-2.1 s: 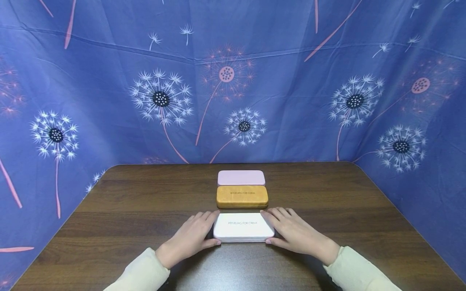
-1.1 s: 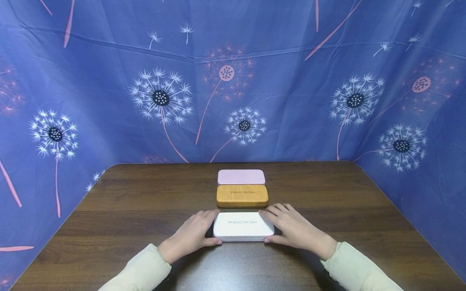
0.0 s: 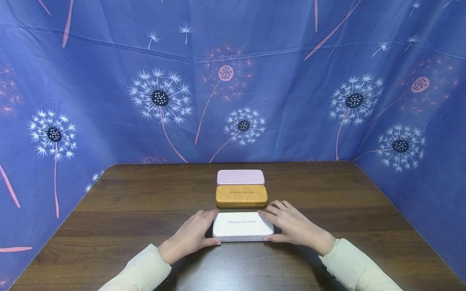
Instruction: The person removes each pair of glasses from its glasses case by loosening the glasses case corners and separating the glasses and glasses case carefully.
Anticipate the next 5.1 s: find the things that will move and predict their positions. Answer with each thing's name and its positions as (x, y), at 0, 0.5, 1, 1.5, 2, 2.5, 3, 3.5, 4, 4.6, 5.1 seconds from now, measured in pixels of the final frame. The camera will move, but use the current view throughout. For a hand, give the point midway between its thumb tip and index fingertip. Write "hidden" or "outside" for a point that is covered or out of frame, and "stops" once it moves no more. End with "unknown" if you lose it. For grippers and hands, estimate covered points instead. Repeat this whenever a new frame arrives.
right hand: (266, 229) (266, 227) (266, 225) (266, 222) (266, 221) (266, 219) (266, 216) (266, 207) (268, 205) (271, 198) (265, 203)

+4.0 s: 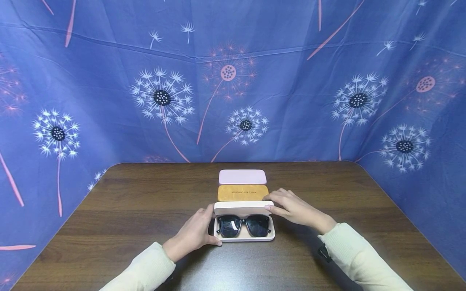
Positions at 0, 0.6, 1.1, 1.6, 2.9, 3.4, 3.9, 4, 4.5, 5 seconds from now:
right hand: (269, 206) (272, 199) (267, 203) (256, 217) (249, 229) stops

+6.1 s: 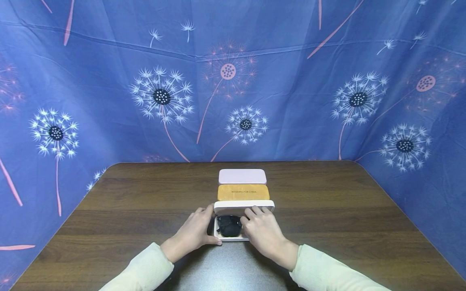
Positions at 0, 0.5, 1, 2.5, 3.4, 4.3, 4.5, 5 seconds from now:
black sunglasses: (238, 226) (240, 225) (245, 224) (281, 223) (298, 219) (299, 212) stops
right hand: (250, 226) (252, 224) (257, 223) (295, 220) (312, 214) (312, 209) stops

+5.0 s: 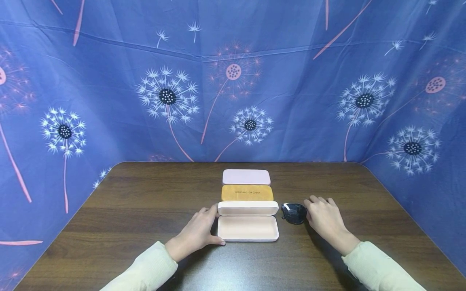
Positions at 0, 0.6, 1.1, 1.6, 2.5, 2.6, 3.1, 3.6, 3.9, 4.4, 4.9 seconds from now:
black sunglasses: (304, 213) (315, 209) stops
right hand: (316, 212) (316, 211) (302, 206) (286, 204) (274, 206) (273, 206) (274, 207) (269, 205) (269, 204) (269, 205) (268, 209)

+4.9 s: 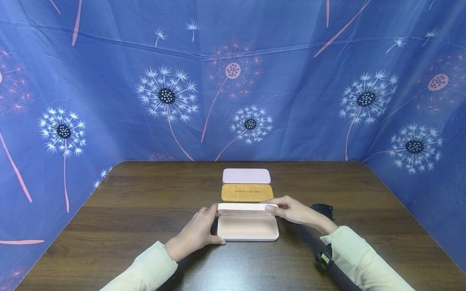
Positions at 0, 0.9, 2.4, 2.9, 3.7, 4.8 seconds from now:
right hand: (268, 209) (269, 215) (268, 221) (268, 228) (268, 232) (271, 231)

